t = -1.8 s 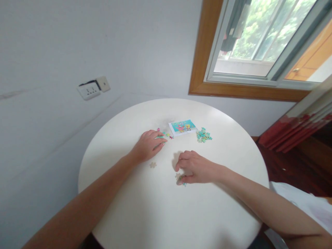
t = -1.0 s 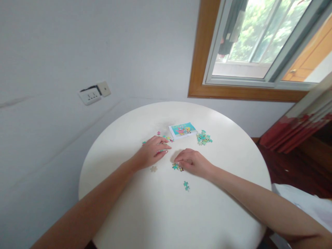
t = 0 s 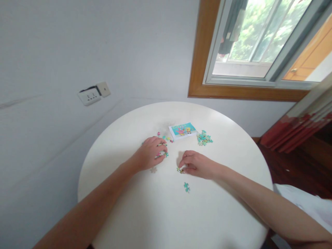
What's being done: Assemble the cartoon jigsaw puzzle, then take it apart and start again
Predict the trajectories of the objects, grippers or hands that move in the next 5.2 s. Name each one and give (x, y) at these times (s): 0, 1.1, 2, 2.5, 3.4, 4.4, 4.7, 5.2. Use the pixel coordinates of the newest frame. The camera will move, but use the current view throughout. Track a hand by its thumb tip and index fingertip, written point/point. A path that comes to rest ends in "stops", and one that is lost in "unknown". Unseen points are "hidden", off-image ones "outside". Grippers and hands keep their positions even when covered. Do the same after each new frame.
pile of green puzzle pieces: (204, 138) (204, 138) (204, 138) (203, 139) (200, 140) (178, 165) (181, 172) (183, 175)
yellow and black puzzle piece: (181, 170) (168, 153) hidden hidden hidden hidden hidden hidden
left hand: (164, 155)/(166, 154) (164, 155)/(167, 153) (164, 153)/(168, 152) (159, 158)/(164, 148) (169, 148)/(175, 145) (165, 145)/(169, 140) (166, 145)/(169, 144) (166, 142)/(167, 142)
right hand: (183, 172)/(179, 170) (193, 191)/(184, 186) (188, 156)/(181, 155) (201, 135)/(197, 133) (201, 138)/(195, 135) (183, 168)/(173, 164) (182, 177)/(172, 170) (181, 183)/(174, 179)

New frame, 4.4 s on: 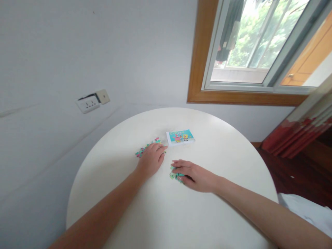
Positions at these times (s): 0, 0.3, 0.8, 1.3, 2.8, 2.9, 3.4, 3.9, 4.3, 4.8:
cartoon puzzle picture card: (181, 137) (181, 137) (181, 137) (180, 137) (190, 145) stops
pile of green puzzle pieces: (177, 176) (179, 183) (181, 187) (184, 182) (187, 187) (187, 187) (187, 187) (183, 187) stops
left hand: (163, 153)/(168, 148) (164, 153)/(167, 152) (165, 150)/(165, 150) (167, 153)/(173, 148) (186, 186)/(191, 178) (187, 190)/(190, 180) (181, 174)/(187, 175) (167, 176)/(173, 179) (161, 186)/(169, 183) (170, 184)/(172, 182)
right hand: (181, 180)/(171, 175) (180, 190)/(170, 183) (179, 197)/(172, 193) (188, 151)/(186, 144) (193, 181)/(189, 178) (193, 184)/(191, 181) (192, 170)/(193, 172) (195, 167)/(195, 170) (195, 181)/(188, 179) (196, 189)/(190, 183)

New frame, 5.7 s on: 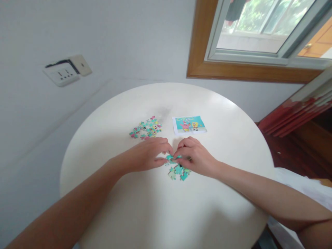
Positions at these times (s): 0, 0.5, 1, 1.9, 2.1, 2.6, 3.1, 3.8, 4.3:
pile of green puzzle pieces: (179, 170) (179, 171) (186, 167) (186, 167) (186, 167) (186, 167) (186, 167) (183, 170) (182, 171)
teal corner puzzle piece: hidden hidden (169, 159) (174, 146) stops
left hand: (164, 159)/(170, 157) (163, 159)/(171, 158) (168, 162)/(171, 164) (175, 143)/(171, 144) (173, 143)/(173, 143) (174, 146)/(174, 143) (169, 154)/(173, 155) (169, 169)/(172, 166) (170, 178)/(176, 171)
right hand: (176, 161)/(174, 159) (176, 165)/(175, 161) (175, 165)/(175, 162) (193, 144)/(184, 143) (195, 143)/(186, 143) (196, 147)/(187, 148) (193, 160)/(185, 159) (192, 166)/(191, 167) (188, 169)/(186, 168)

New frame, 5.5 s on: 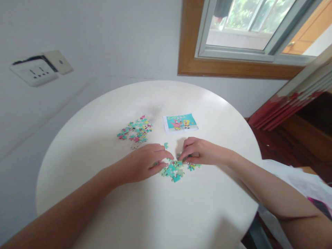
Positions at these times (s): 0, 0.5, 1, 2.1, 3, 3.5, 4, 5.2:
left hand: (165, 164)/(172, 161) (165, 162)/(171, 160) (165, 162)/(171, 160) (160, 150)/(165, 149) (156, 162)/(161, 159) (154, 157)/(160, 157) (156, 159)/(162, 159) (160, 175)/(167, 173)
right hand: (185, 162)/(180, 164) (199, 159)/(196, 163) (188, 160)/(180, 162) (194, 161)/(189, 161) (189, 163)/(184, 161) (185, 165)/(179, 163) (186, 165)/(184, 167) (190, 158)/(190, 162)

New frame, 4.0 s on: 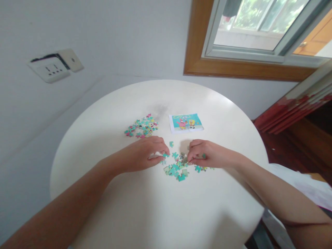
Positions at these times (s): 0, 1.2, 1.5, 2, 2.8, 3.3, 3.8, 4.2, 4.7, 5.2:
light green puzzle piece: hidden hidden hidden hidden (191, 161) (191, 161) (191, 161) (191, 161) (190, 157) (188, 144)
left hand: (162, 156)/(167, 157) (165, 172)/(172, 170) (158, 174)/(169, 169) (160, 170)/(165, 171) (161, 163)/(158, 167) (164, 162)/(160, 165) (165, 161)/(161, 165) (165, 161)/(161, 165) (171, 162)/(170, 165) (168, 147)/(169, 144)
right hand: (192, 164)/(189, 165) (195, 157)/(195, 161) (196, 155)/(194, 159) (196, 154)/(194, 157) (196, 149)/(194, 153) (206, 135)/(199, 138) (200, 152)/(194, 154) (198, 160)/(194, 161) (194, 163)/(193, 161) (191, 144)/(188, 144)

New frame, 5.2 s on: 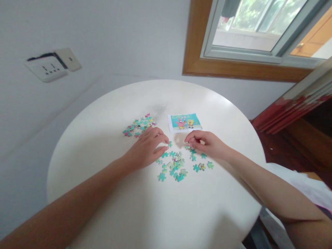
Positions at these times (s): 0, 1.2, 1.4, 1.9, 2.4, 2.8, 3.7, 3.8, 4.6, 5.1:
light green puzzle piece: (187, 144) (175, 144) (176, 143) stops
left hand: (166, 147)/(167, 144) (168, 146)/(168, 141) (168, 146)/(168, 141) (168, 146)/(168, 141) (168, 145)/(168, 141) (168, 143)/(168, 140) (163, 147)/(166, 147) (162, 150)/(165, 151) (158, 159)/(161, 161) (160, 159)/(162, 163)
right hand: (189, 144)/(186, 144) (179, 146)/(175, 142) (178, 145)/(174, 142) (179, 147)/(174, 146) (182, 145)/(174, 143) (196, 133)/(188, 133) (192, 147)/(183, 148) (191, 149)/(183, 150) (167, 174)/(164, 164) (169, 176)/(166, 168)

